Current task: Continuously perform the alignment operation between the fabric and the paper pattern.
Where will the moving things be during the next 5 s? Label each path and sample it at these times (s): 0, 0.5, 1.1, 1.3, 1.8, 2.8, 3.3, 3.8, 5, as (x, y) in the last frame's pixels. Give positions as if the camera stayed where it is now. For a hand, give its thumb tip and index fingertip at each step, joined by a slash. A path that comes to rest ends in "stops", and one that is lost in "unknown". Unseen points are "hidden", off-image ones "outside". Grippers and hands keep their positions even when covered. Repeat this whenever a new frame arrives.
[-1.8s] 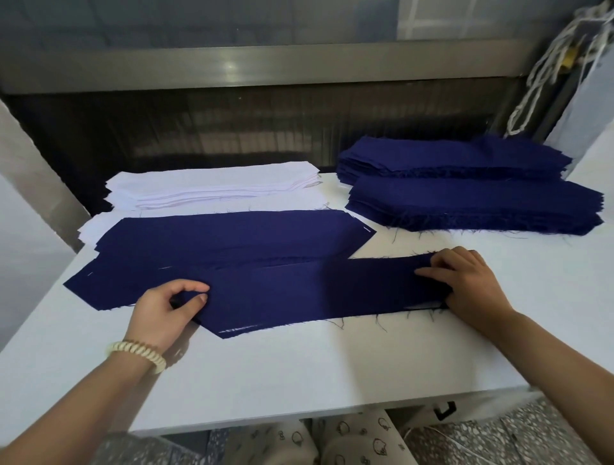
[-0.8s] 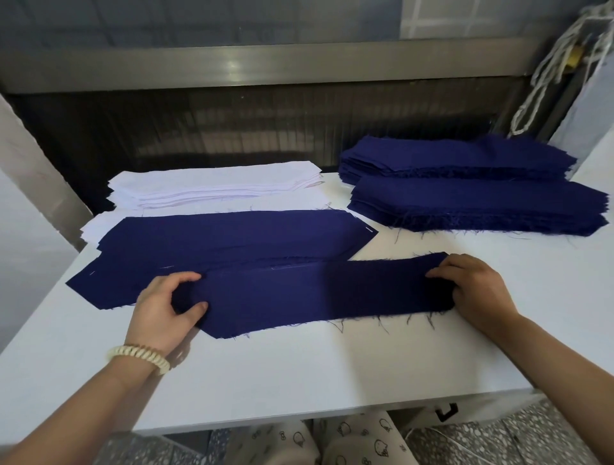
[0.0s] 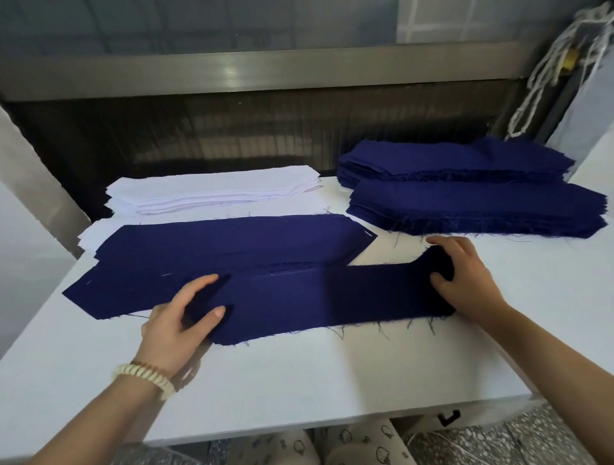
navy fabric collar set: (315, 297) (307, 269) (238, 233) (230, 236) (232, 237) (235, 233) stops
navy fabric piece: hidden hidden hidden hidden hidden (473, 191) (487, 188) (491, 181) (367, 234)
left hand: (223, 309)/(221, 279) (218, 291)/(206, 261) (166, 237)/(142, 219) (156, 237)/(128, 219) (163, 245)/(129, 235) (338, 217)/(335, 194) (368, 190)/(373, 169) (378, 164)/(382, 151) (273, 218)/(271, 217)
right hand: (435, 274)/(428, 239) (445, 259)/(440, 232) (360, 224)/(353, 200) (349, 224)/(342, 199) (350, 223)/(346, 198) (395, 194)/(388, 190) (379, 194)/(389, 191) (387, 160)/(387, 155) (401, 266)/(380, 243)

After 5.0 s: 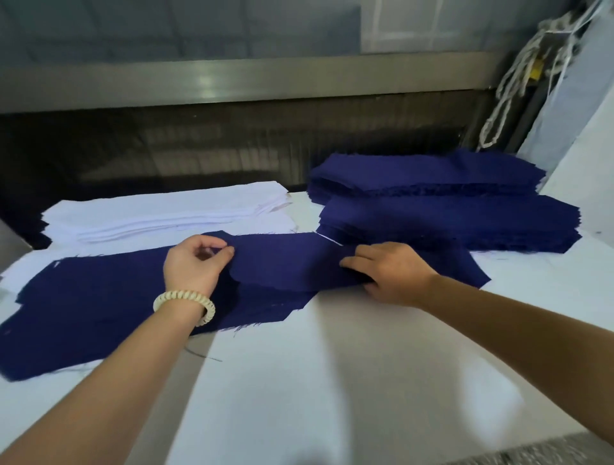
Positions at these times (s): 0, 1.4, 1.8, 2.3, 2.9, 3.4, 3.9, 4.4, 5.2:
navy fabric piece: (336, 261) (279, 358) stops
white paper pattern: hidden hidden hidden (171, 239) (171, 239) (185, 221) (187, 215) (211, 203) (272, 308)
left hand: (231, 246)/(228, 246) (154, 293)/(143, 275) (154, 252)/(139, 247) (156, 259)/(136, 251) (147, 261)/(128, 250) (131, 259)/(107, 232) (181, 257)/(146, 223) (122, 239)/(134, 227) (162, 322)/(177, 322)
right hand: (375, 293)/(351, 269) (257, 250)/(252, 229) (253, 235)/(267, 220) (254, 237)/(265, 219) (255, 236)/(264, 214) (254, 217)/(259, 187) (260, 192)/(260, 173) (285, 175)/(275, 156) (381, 289)/(369, 291)

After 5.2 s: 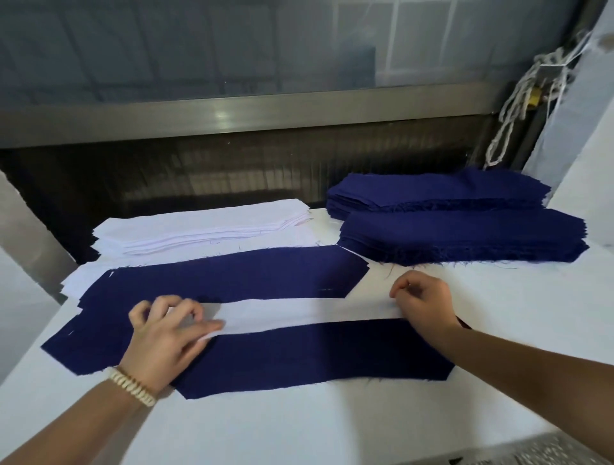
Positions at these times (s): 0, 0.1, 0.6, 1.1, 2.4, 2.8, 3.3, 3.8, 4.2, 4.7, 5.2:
white paper pattern: (302, 312) (303, 316) (303, 326) (306, 326) (305, 342) stops
white paper pattern: hidden hidden hidden hidden hidden hidden hidden hidden (211, 251) (212, 250) (228, 242)
left hand: (212, 321)/(220, 323) (207, 329)/(217, 334) (201, 351)/(214, 347) (192, 351)/(204, 349) (193, 355)/(198, 355) (187, 355)/(195, 357) (181, 337)/(192, 331) (177, 294)/(185, 290) (172, 268)/(167, 256) (180, 268)/(175, 262) (178, 274)/(172, 260)
right hand: (402, 294)/(391, 296) (409, 298)/(399, 299) (416, 300)/(403, 300) (421, 302)/(406, 303) (417, 322)/(409, 331) (422, 323)/(406, 330) (412, 306)/(397, 305) (344, 261)/(339, 263) (294, 254)/(294, 238) (285, 254)/(293, 240) (289, 235)/(285, 214)

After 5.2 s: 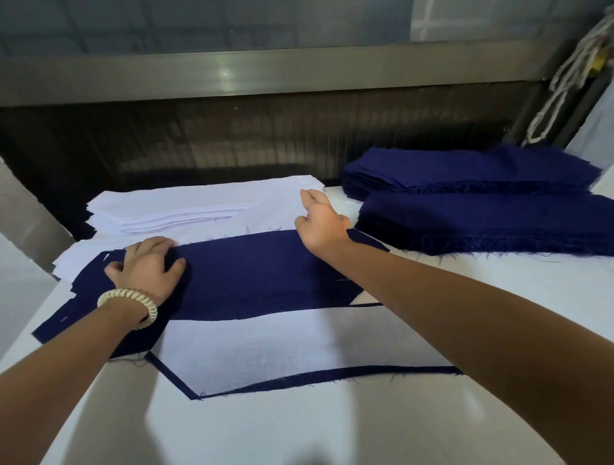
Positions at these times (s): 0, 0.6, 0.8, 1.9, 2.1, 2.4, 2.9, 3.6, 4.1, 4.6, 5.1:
white paper pattern: (235, 222) (243, 207) (252, 206) (295, 269) (295, 269) (294, 268) (301, 288) (305, 307) (324, 324) (321, 324) (318, 325)
left hand: (180, 256)/(173, 241) (179, 244)/(169, 213) (179, 238)/(172, 206) (207, 288)/(214, 260) (203, 287)/(208, 264) (192, 286)/(206, 279) (208, 291)/(205, 283) (192, 337)/(208, 329) (196, 352)/(209, 359) (159, 366)/(199, 357) (172, 355)/(194, 352)
right hand: (304, 217)/(299, 193) (334, 194)/(329, 180) (352, 199)/(342, 185) (416, 267)/(408, 248) (419, 268)/(404, 256) (413, 276)/(398, 257) (405, 271)/(393, 266) (421, 291)/(407, 285) (468, 295)/(443, 291) (461, 310)/(443, 297) (457, 307)/(434, 302)

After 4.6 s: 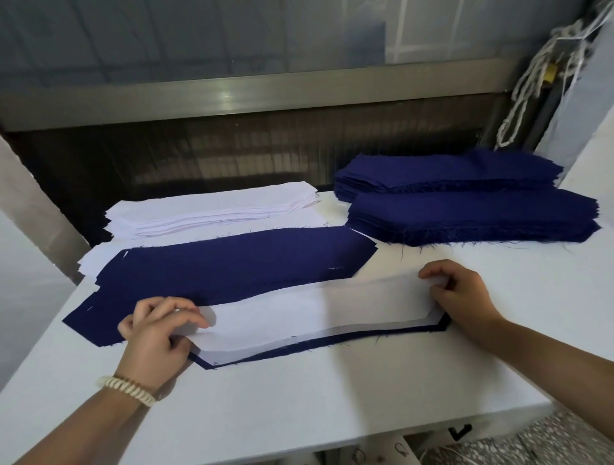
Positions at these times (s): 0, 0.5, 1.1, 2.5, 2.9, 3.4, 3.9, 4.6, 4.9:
white paper pattern: (315, 306) (313, 308) (314, 312) (316, 322) stops
navy fabric piece: (473, 206) (473, 206) (473, 206) (473, 206) (473, 206) (473, 205) (453, 209) (354, 253) (333, 268)
left hand: (175, 340)/(209, 332) (185, 335)/(205, 330) (185, 338)/(208, 340) (224, 291)/(233, 297) (291, 245)/(301, 248) (317, 241)/(326, 243) (330, 227)/(337, 184) (273, 261)/(276, 251) (243, 284)/(245, 265)
right hand: (438, 290)/(420, 278) (434, 288)/(412, 283) (444, 294)/(421, 286) (408, 235)/(401, 217) (386, 222)/(386, 210) (395, 210)/(396, 212) (361, 201)/(365, 203) (375, 260)/(347, 232) (374, 270)/(342, 248)

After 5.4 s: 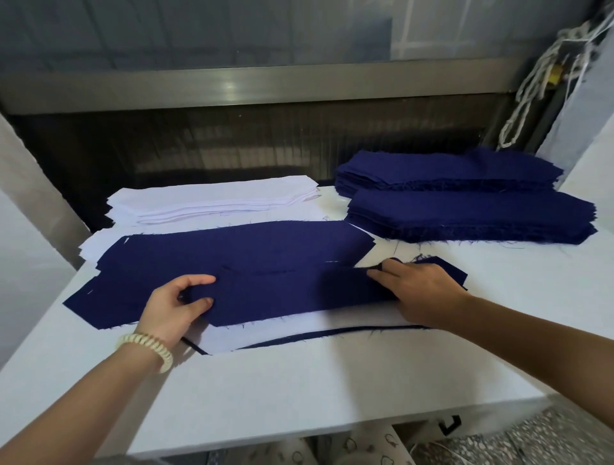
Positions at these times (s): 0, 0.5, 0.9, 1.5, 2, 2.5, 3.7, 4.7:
navy fabric piece: (319, 290) (316, 303) (317, 310) (313, 311) (310, 309) (293, 274) (239, 246) (253, 245)
left hand: (211, 299)/(215, 278) (189, 315)/(201, 297) (184, 323)/(201, 303) (194, 321)/(185, 298) (204, 328)/(200, 308) (178, 281)/(190, 265) (179, 238)/(151, 230) (376, 207)/(376, 194)
right hand: (392, 289)/(361, 260) (391, 310)/(363, 281) (409, 331)/(381, 316) (396, 314)/(388, 302) (396, 293)/(409, 263) (382, 240)/(384, 229) (341, 207)/(349, 190) (382, 198)/(384, 196)

